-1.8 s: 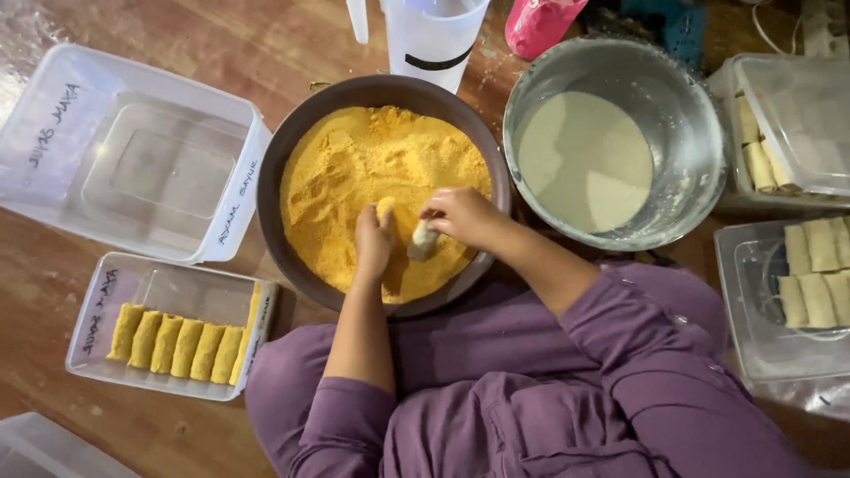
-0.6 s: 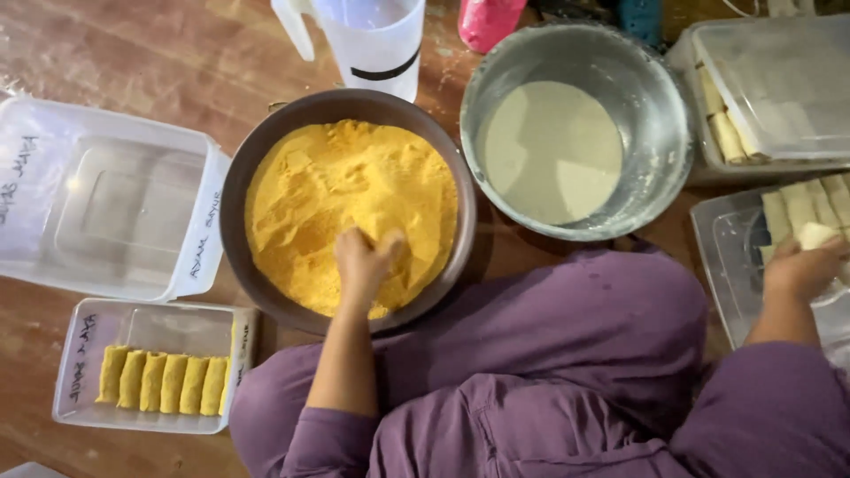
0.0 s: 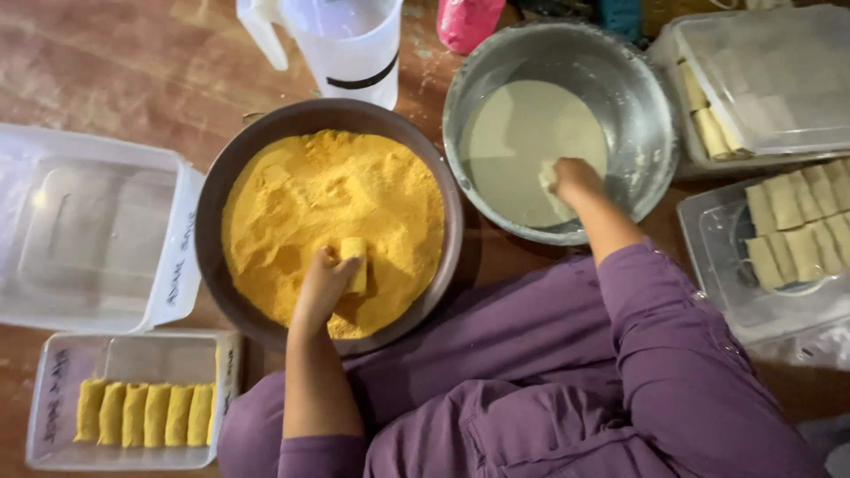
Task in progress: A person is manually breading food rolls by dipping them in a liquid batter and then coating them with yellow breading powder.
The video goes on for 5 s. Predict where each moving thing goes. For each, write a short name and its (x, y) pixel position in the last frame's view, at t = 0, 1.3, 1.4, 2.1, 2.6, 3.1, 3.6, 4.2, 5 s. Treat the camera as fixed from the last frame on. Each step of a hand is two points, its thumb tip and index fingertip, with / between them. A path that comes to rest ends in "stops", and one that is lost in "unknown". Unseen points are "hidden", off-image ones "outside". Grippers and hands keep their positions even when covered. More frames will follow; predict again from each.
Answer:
food roll: (353, 264) (307, 201) stops
food roll: (551, 179) (465, 199) (407, 249) (382, 263) (359, 239) (361, 263) (366, 200) stops
food roll: hidden hidden hidden hidden hidden (559, 180) (549, 165) (571, 188) (381, 252)
left hand: (356, 259)/(338, 253) (342, 264)/(323, 257) (345, 255)/(333, 257) (365, 260)/(344, 259) (378, 251)/(356, 253) (382, 265)/(361, 266) (336, 230)/(328, 212) (367, 271)/(319, 258) (385, 270)/(356, 266)
right hand: (550, 185)/(555, 169) (469, 216)/(458, 188) (412, 253)/(404, 237) (766, 239)/(776, 227) (750, 241)/(771, 239) (554, 177)/(562, 158) (539, 152)/(530, 151) (564, 174)/(579, 163) (487, 197)/(487, 184)

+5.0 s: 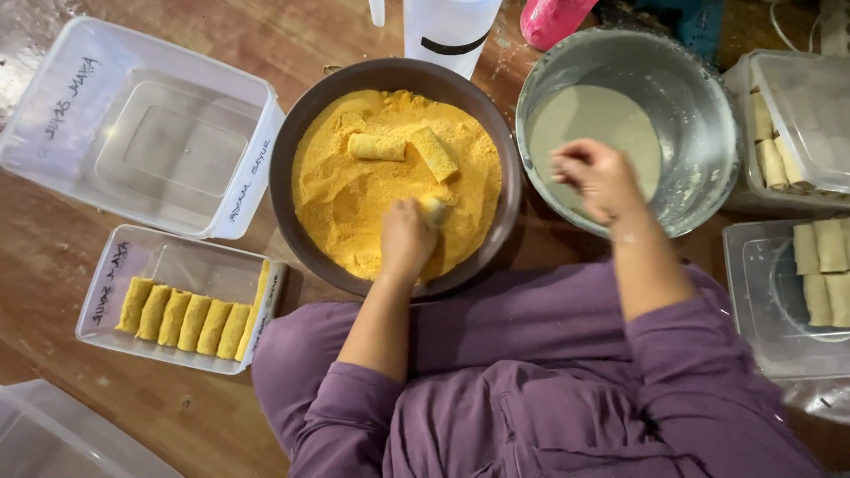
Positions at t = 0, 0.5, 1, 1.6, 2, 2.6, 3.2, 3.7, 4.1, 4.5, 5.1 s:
food roll: (433, 208) (413, 218) (350, 187) stops
food roll: hidden hidden hidden hidden hidden hidden hidden hidden hidden outside (668, 160)
left hand: (439, 220)/(412, 211) (400, 178)/(394, 178) (413, 200)/(353, 197) (454, 217)/(440, 205) (450, 208)/(451, 203) (442, 213)/(443, 209) (448, 203)/(450, 201) (488, 189)/(486, 183) (559, 237)/(561, 230) (473, 217)/(465, 210) (442, 210)/(440, 201)
right hand: (556, 163)/(557, 152) (607, 168)/(613, 165) (591, 175)/(596, 170) (584, 181)/(586, 174) (582, 183)/(585, 176) (581, 184)/(582, 176) (581, 183)/(582, 175) (583, 175)/(585, 169) (716, 163)/(714, 155) outside (663, 169)/(673, 171)

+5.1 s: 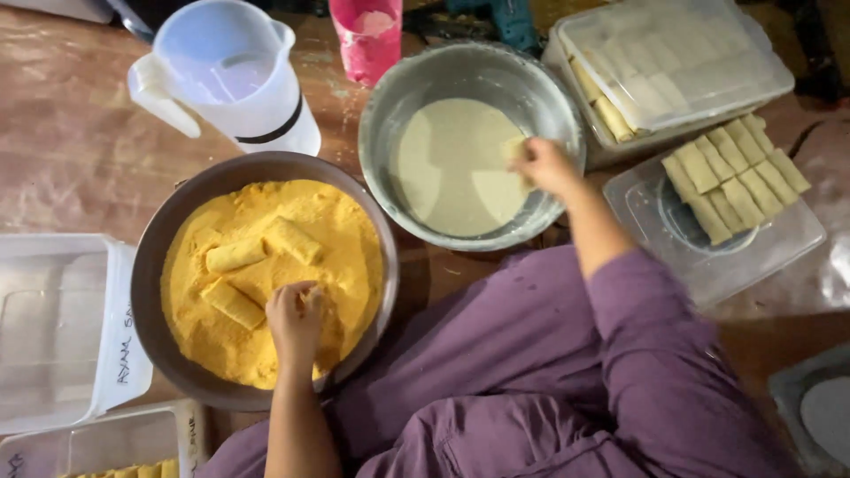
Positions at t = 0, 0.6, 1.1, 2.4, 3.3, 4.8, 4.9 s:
food roll: (515, 154) (476, 171) (458, 178) (287, 293) (326, 290) (223, 283) (223, 283)
food roll: hidden hidden hidden (722, 229) (572, 165) (348, 259) (319, 323)
left hand: (318, 292)/(311, 285) (311, 293)/(300, 289) (310, 300)/(300, 292) (319, 305)/(283, 300) (331, 307)/(305, 316) (320, 306)/(295, 294) (289, 291)/(298, 298)
right hand: (514, 164)/(525, 162) (455, 166)/(453, 161) (433, 164)/(435, 165) (548, 185)/(547, 177) (584, 160)/(586, 149) (374, 261)/(355, 236) (330, 297)/(323, 291)

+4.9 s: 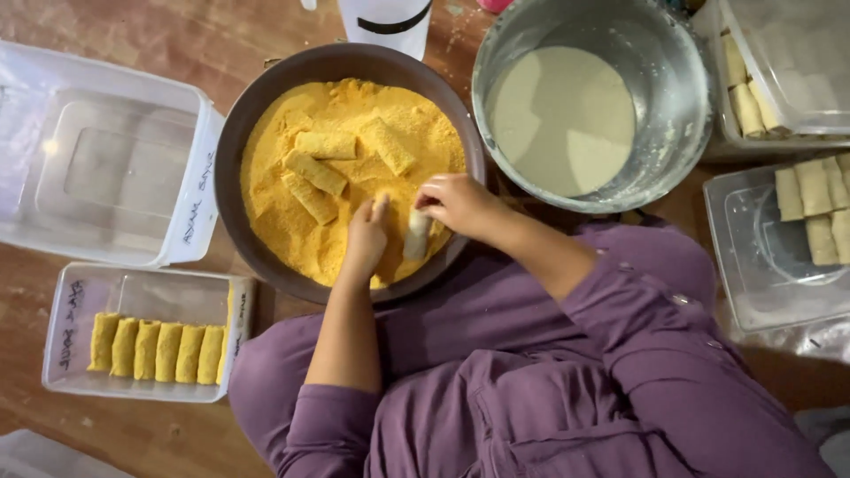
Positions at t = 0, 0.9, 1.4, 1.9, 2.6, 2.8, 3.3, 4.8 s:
food roll: (418, 232) (405, 224) (405, 207) (385, 210) (386, 207) (385, 207) (374, 188) (336, 159)
food roll: hidden hidden (668, 140) (557, 158) (596, 130) (596, 133) (606, 134) (424, 232)
clear plastic lid with rolls: (790, 243) (790, 243) (790, 243) (790, 243) (790, 243) (790, 243) hidden (833, 268)
left hand: (385, 196)/(386, 207) (372, 215)/(372, 194) (407, 231)/(397, 212) (404, 239)/(365, 194) (409, 248)/(387, 196) (403, 231)/(362, 191) (388, 195)/(386, 197) (437, 224)/(411, 226)
right hand: (423, 213)/(419, 206) (780, 195)/(793, 194) (670, 137)/(675, 120) (556, 151)/(558, 138) (598, 113)/(584, 120) (608, 102)/(588, 119) (591, 136)/(607, 118) (807, 282)/(815, 286)

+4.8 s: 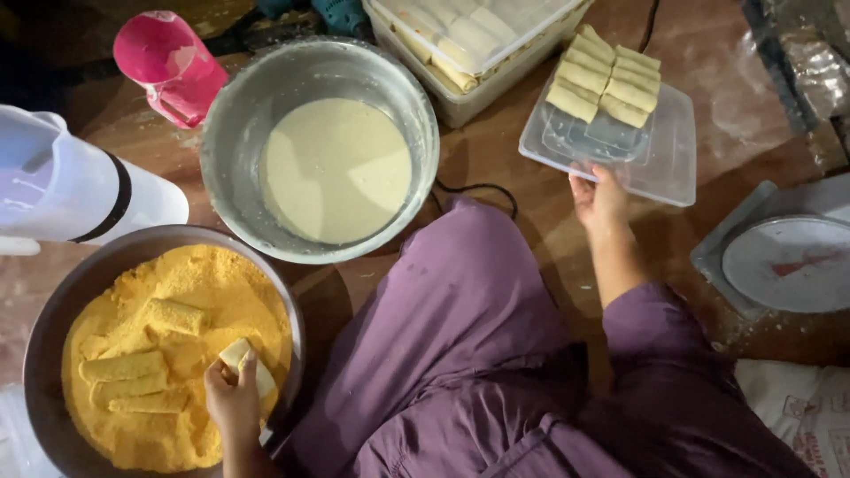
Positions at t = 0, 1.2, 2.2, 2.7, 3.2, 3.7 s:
clear plastic lid with rolls: (610, 138) (632, 182) stops
food roll: hidden (520, 90) (602, 156) (589, 174) stops
food roll: hidden (505, 123) (614, 162) (624, 191) stops
left hand: (250, 354)/(235, 369) (238, 359)/(229, 365) (236, 364)/(231, 366) (234, 366)/(233, 369) (227, 372)/(227, 371) (225, 371)/(230, 371)
right hand: (594, 167)/(605, 163) (527, 100)/(537, 80) (598, 142)/(616, 135) (708, 237)/(699, 244) (681, 231)/(688, 230) (690, 227)/(702, 216)

